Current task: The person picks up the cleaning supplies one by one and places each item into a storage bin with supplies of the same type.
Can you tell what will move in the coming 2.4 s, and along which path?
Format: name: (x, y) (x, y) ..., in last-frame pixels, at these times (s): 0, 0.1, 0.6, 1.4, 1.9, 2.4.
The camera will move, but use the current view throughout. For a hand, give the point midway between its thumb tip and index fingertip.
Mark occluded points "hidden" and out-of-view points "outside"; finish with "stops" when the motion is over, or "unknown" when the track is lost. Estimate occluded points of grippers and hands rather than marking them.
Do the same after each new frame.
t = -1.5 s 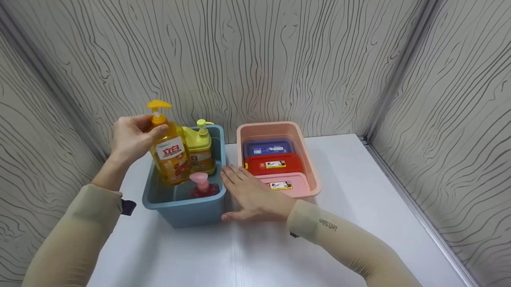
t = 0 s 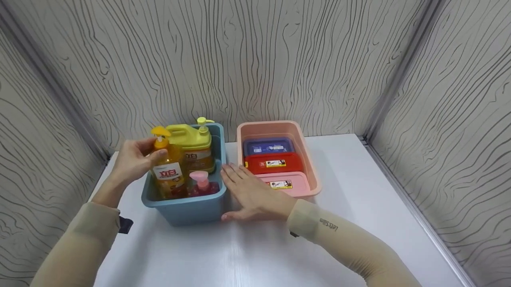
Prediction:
orange dish soap pump bottle: (168, 169) (168, 171) (169, 176) (173, 182) stops
left hand: (174, 151) (174, 154) (176, 164) (181, 176) stops

